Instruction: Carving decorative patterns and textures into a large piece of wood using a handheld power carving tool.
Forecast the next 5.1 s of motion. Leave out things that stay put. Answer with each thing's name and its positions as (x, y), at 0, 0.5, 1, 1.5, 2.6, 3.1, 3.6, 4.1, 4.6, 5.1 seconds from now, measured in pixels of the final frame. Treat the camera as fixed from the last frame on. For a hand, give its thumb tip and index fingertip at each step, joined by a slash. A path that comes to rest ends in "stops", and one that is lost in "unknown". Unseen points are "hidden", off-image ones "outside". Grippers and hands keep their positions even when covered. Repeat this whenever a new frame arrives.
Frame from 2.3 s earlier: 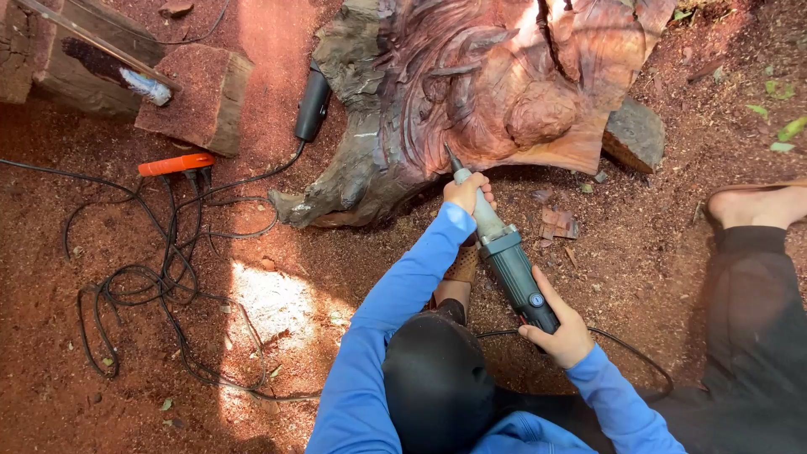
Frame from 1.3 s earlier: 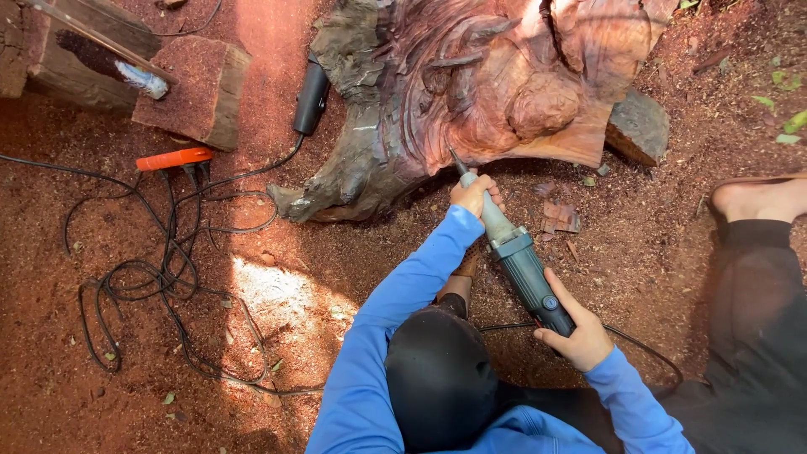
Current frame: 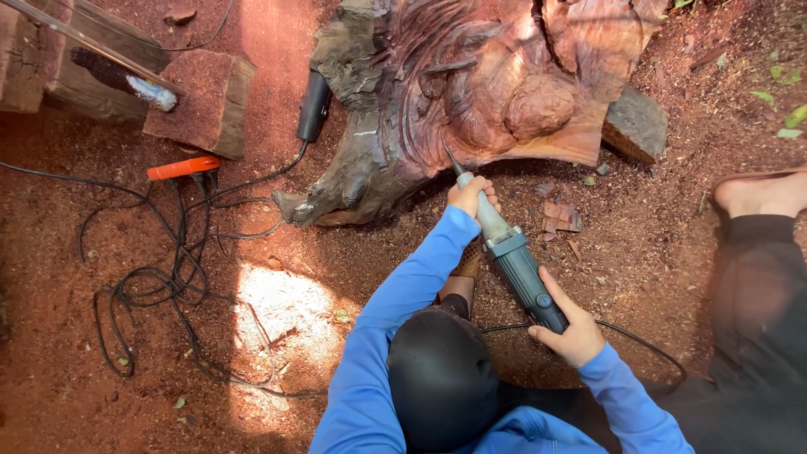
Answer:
teal and grey corded die grinder: (508, 251) (413, 255) (466, 284) (435, 275) (423, 270) (422, 268) (421, 268) (419, 263) (422, 269) (420, 272)
left hand: (490, 182)/(488, 179) (375, 181)/(379, 181) (476, 212)/(467, 214) (457, 209)/(444, 203) (455, 207)/(444, 204) (454, 204)/(443, 204) (456, 205)/(443, 204) (453, 200)/(440, 197) (457, 205)/(442, 204) (456, 206)/(441, 201)
right hand: (527, 331)/(540, 271) (465, 356)/(461, 270) (476, 351)/(462, 310) (433, 322)/(432, 296) (412, 318)/(417, 285) (413, 316)/(416, 284) (410, 314)/(414, 283) (409, 309)/(412, 281) (409, 314)/(413, 284) (408, 318)/(416, 288)

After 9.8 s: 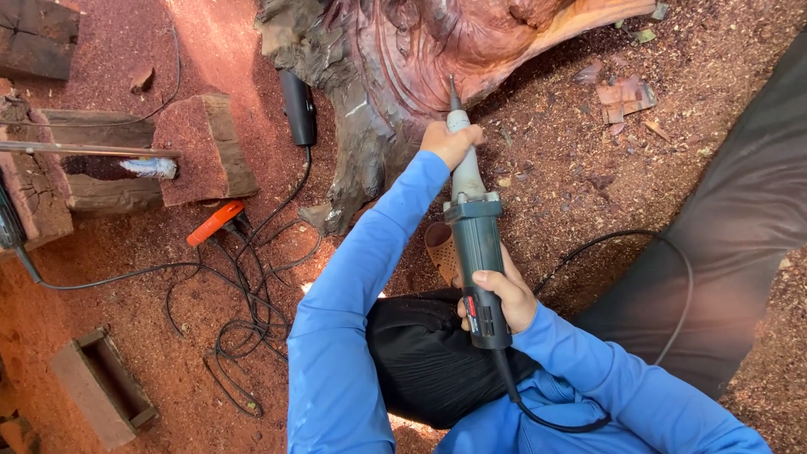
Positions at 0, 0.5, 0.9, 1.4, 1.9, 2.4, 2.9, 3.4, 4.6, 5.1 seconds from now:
teal and grey corded die grinder: (474, 219) (476, 223) (473, 219) (470, 206) (472, 206) (472, 208) (477, 213) (487, 207) stops
left hand: (486, 137)/(470, 138) (489, 140)/(475, 144) (482, 136)/(472, 143) (474, 119)/(464, 126) (475, 115)/(465, 124) (477, 121)/(469, 131) (490, 119)/(468, 135) (493, 112)/(468, 122) (492, 117)/(466, 123) (501, 118)/(466, 120)
right hand: (479, 276)/(474, 237) (480, 278)/(476, 239) (478, 275)/(473, 236) (474, 263)/(469, 228) (476, 264)/(475, 222) (478, 263)/(475, 225) (482, 268)/(480, 228) (494, 268)/(507, 208) stops

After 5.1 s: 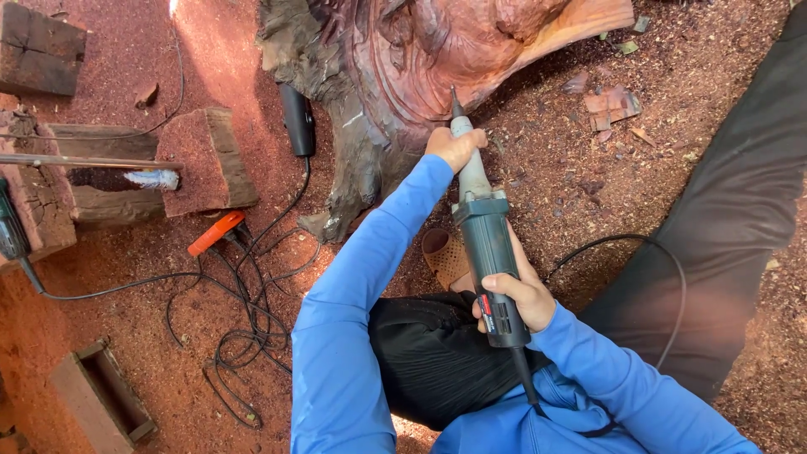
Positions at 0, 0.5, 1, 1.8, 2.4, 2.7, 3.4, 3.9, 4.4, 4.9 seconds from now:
teal and grey corded die grinder: (483, 221) (480, 217) (477, 216) (482, 214) (477, 212) (476, 212) (508, 211) (553, 151) stops
left hand: (496, 133)/(463, 134) (488, 138)/(468, 139) (480, 136)/(466, 140) (489, 130)/(469, 137) (477, 125)/(465, 134) (477, 121)/(468, 131) (494, 130)/(479, 133) (492, 87)/(493, 76) (492, 84)/(498, 89) (493, 86)/(497, 89)
right hand: (488, 280)/(502, 217) (485, 280)/(499, 214) (484, 281)/(497, 215) (486, 277)/(502, 211) (480, 277)/(497, 208) (476, 277)/(496, 206) (504, 288)/(521, 208) (616, 232)/(607, 160) (616, 228)/(611, 160) (618, 229)/(613, 159)

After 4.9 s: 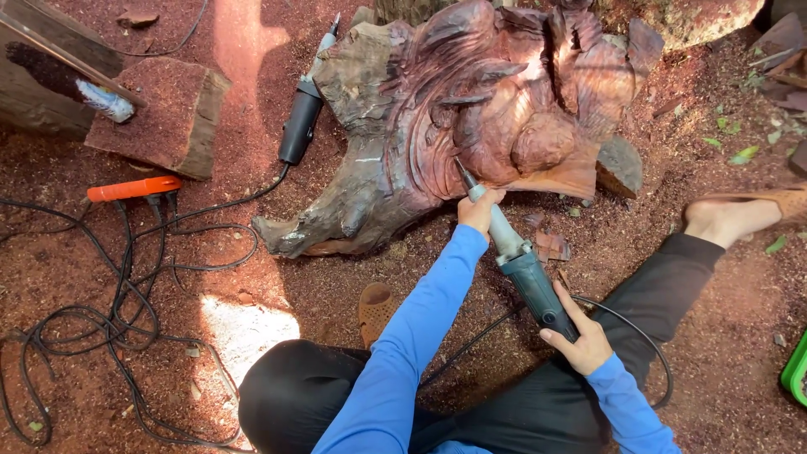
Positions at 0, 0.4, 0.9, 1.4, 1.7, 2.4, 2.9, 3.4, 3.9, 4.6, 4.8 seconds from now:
teal and grey corded die grinder: (521, 265) (523, 265) (523, 275) (522, 269) (520, 268) (523, 272) (508, 292) (411, 284) (430, 299) stops
left hand: (497, 193)/(496, 196) (500, 195)/(503, 193) (502, 203)/(496, 192) (495, 196)/(496, 198) (493, 197)/(496, 200) (495, 204)/(483, 191) (506, 215)/(504, 218) (441, 218)/(428, 217) (462, 238)/(447, 240) stops
right hand: (545, 338)/(558, 286) (548, 339)/(560, 287) (543, 354)/(560, 301) (552, 348)/(559, 291) (550, 349)/(558, 291) (555, 356)/(562, 297) (550, 356)/(496, 385) (422, 338)/(377, 336) (439, 342)/(393, 347) stops

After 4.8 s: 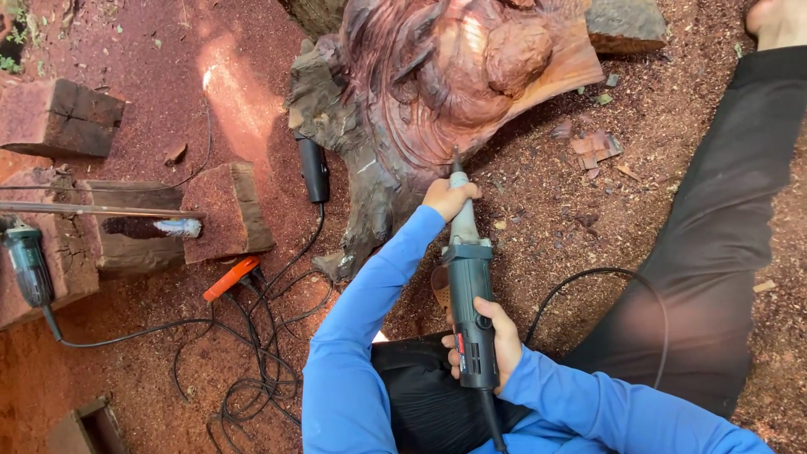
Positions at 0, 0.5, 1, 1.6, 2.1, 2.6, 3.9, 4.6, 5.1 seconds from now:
teal and grey corded die grinder: (468, 262) (466, 262) (468, 261) (469, 260) (468, 259) (469, 259) (514, 240) (532, 237) (546, 245)
left hand: (475, 192)/(470, 198) (473, 191)/(468, 196) (472, 189)/(466, 197) (476, 189)/(468, 197) (472, 188)/(465, 197) (465, 184)/(460, 191) (498, 166)/(489, 172) (507, 167)/(497, 172) (520, 169)/(506, 174)
right hand: (484, 298)/(450, 318) (482, 299)/(449, 317) (483, 295)/(450, 316) (486, 293)/(452, 314) (485, 292)/(454, 314) (485, 297)/(461, 320) (534, 318)/(534, 237) (562, 314)/(556, 234) (590, 326)/(570, 247)

